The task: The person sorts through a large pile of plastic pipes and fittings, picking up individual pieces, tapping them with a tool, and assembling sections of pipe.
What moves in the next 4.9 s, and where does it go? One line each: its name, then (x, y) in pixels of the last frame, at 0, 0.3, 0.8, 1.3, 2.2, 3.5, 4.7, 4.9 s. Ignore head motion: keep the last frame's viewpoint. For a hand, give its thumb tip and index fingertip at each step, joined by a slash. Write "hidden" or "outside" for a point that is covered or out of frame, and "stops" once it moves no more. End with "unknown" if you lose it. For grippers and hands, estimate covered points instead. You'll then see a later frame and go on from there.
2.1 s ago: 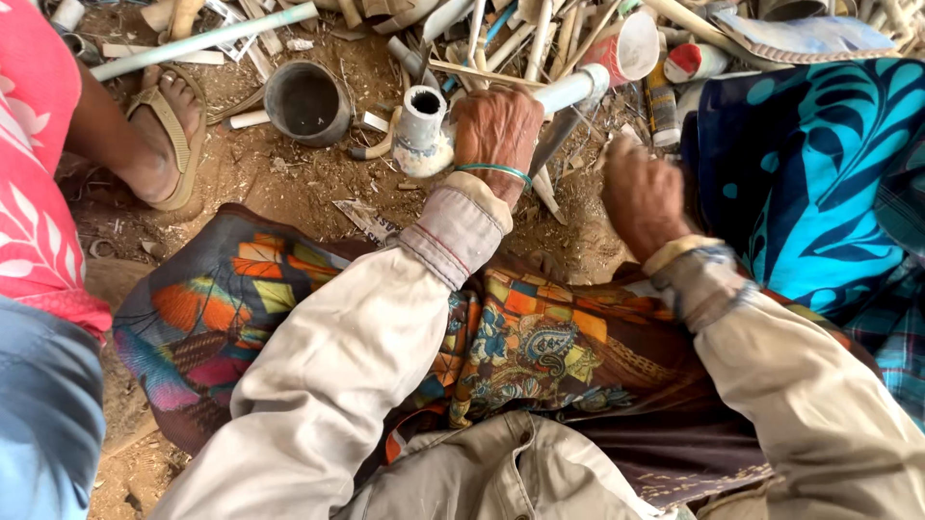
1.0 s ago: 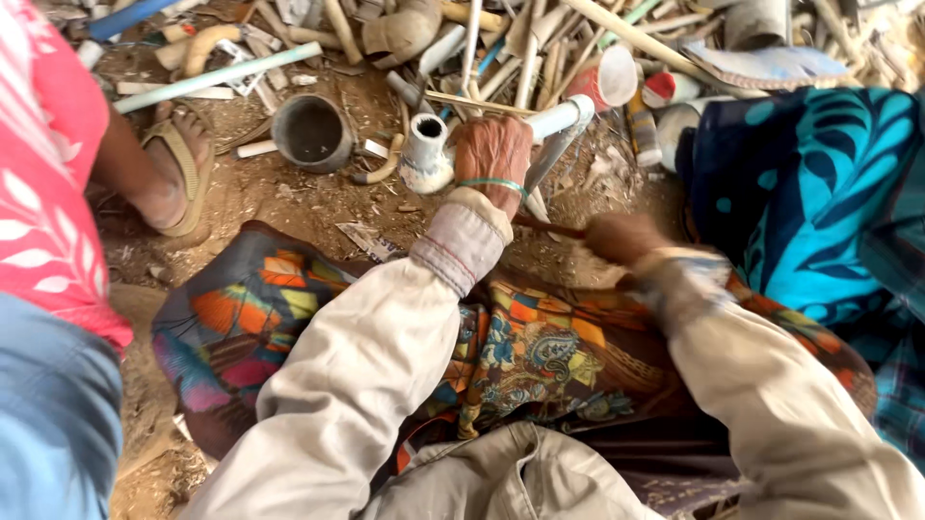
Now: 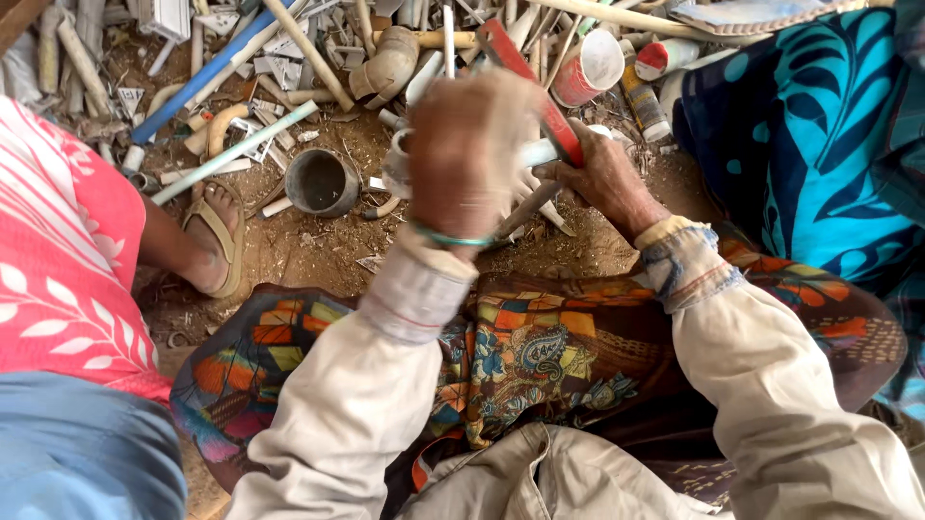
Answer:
bent white and grey pipe assembly with fitting: (535, 152) (509, 155) (489, 146) (516, 143) (509, 135) (540, 139) (535, 161) (534, 153)
red blade tool with brown handle: (556, 127) (556, 129) (524, 187) (473, 211) (518, 187) (512, 183) (498, 244) (473, 238)
left hand: (524, 111)/(509, 100) (425, 75)/(428, 90) (394, 83)/(404, 70) (406, 102)/(399, 67) (408, 91)/(415, 61) (421, 93)/(419, 46) (413, 92)/(415, 57) (415, 86)/(432, 60)
right hand: (542, 173)/(548, 145) (536, 169)/(556, 143) (523, 195)/(508, 222) (487, 226)/(481, 238) (498, 196)/(485, 210) (487, 214)/(492, 207) (491, 254)/(488, 271) (466, 248)/(469, 268)

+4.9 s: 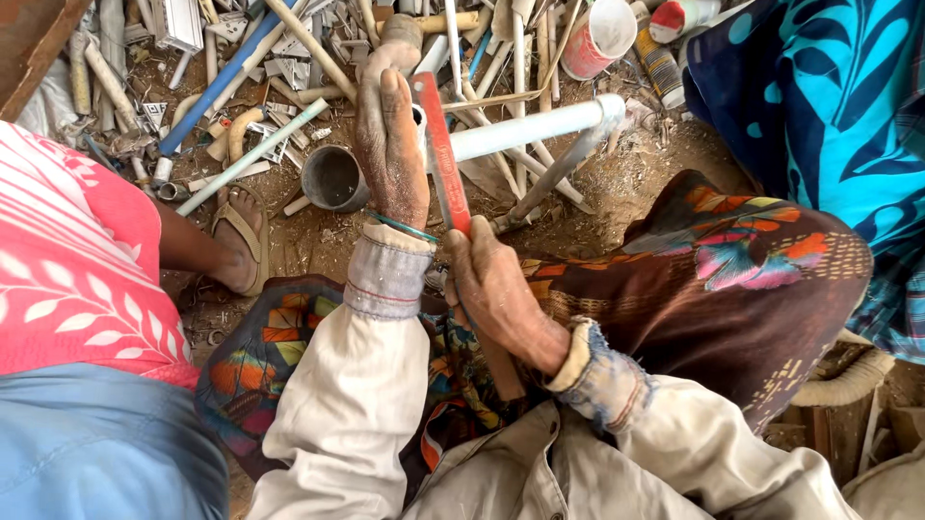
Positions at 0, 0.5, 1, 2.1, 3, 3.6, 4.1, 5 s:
bent white and grey pipe assembly with fitting: (513, 133) (506, 116) (501, 120) (492, 116) (503, 111) (514, 109) (500, 112) (496, 112)
red blade tool with brown handle: (460, 224) (459, 224) (457, 216) (480, 195) (460, 198) (470, 182) (478, 183) (458, 205)
left hand: (384, 78)/(403, 50) (381, 82)/(380, 48) (379, 84)/(383, 54) (369, 93)/(367, 64) (387, 85)/(384, 56) (399, 84)/(398, 57) (384, 87)/(369, 55) (373, 85)/(367, 54)
right hand: (452, 234)/(459, 253) (452, 222)/(446, 253) (442, 233)/(457, 244) (468, 221)/(477, 235) (456, 224)/(463, 227) (459, 209)/(471, 218) (470, 207)/(476, 221) (448, 230)/(456, 225)

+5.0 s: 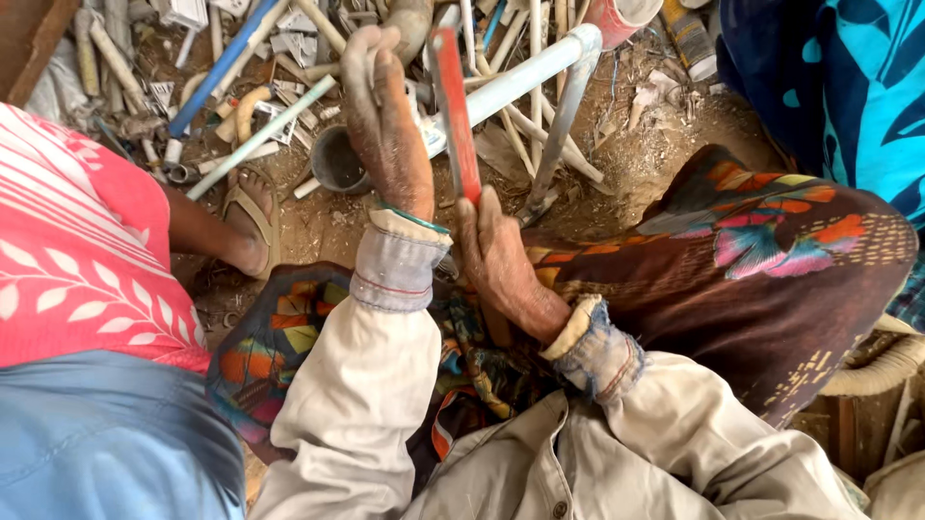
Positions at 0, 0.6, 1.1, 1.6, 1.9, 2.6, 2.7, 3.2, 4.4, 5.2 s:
bent white and grey pipe assembly with fitting: (506, 88) (512, 98) (505, 101) (489, 79) (478, 82) (470, 88) (478, 78) (486, 69) (475, 69) (501, 114)
red blade tool with brown handle: (468, 188) (467, 202) (476, 206) (477, 231) (470, 244) (475, 236) (484, 222) (479, 210) (485, 211) (540, 208)
left hand: (376, 64)/(370, 32) (390, 71)/(382, 32) (378, 62)/(384, 33) (384, 49)/(409, 38) (380, 53)/(414, 51) (390, 66)/(412, 53) (396, 64)/(426, 58) (416, 74)/(423, 45) (411, 71)/(414, 40) (442, 83)/(482, 53)
right hand: (459, 214)/(467, 209) (456, 224)/(469, 230) (467, 209)/(472, 232) (467, 242)/(471, 258) (459, 254)/(456, 274) (473, 227)/(469, 259) (474, 227)/(469, 254) (463, 270)/(485, 244) (476, 254)/(496, 238) (523, 239)/(527, 246)

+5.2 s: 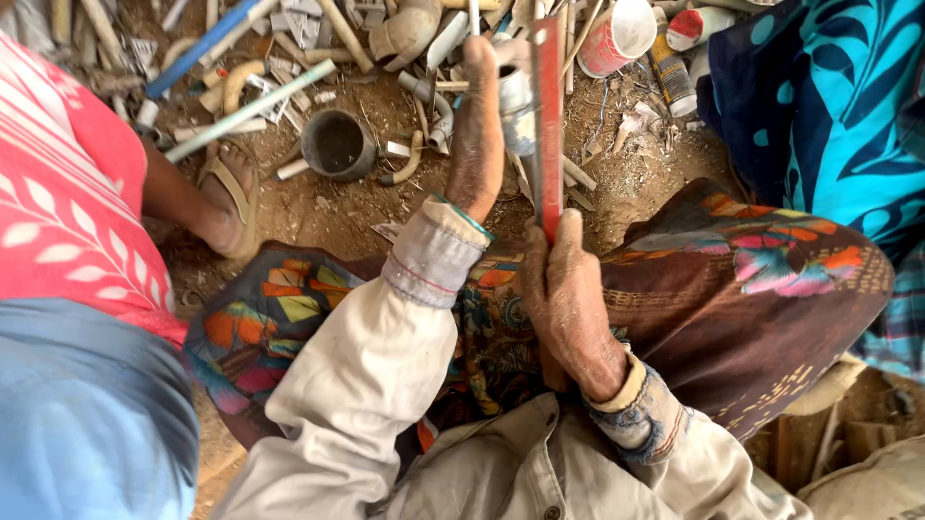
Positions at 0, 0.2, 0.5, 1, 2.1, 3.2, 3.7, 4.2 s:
bent white and grey pipe assembly with fitting: (519, 108) (516, 107) (523, 114) (478, 96) (472, 98) (489, 98) (497, 92) (508, 91)
red blade tool with brown handle: (551, 202) (578, 195) (623, 178) (630, 168) (543, 54) (556, 40) (526, 72) (545, 71)
left hand: (471, 66)/(505, 47) (475, 77)/(498, 55) (504, 105)/(497, 60) (496, 92)/(475, 63) (516, 81)/(495, 41) (525, 92)/(506, 50) (525, 94)/(507, 54) (533, 101)/(515, 61)
right hand: (531, 231)/(533, 239) (561, 217)/(556, 224) (597, 201)/(591, 201) (602, 199)/(594, 195) (539, 87)/(555, 97) (548, 81)/(565, 93) (543, 107)/(556, 99) (550, 103)/(575, 105)

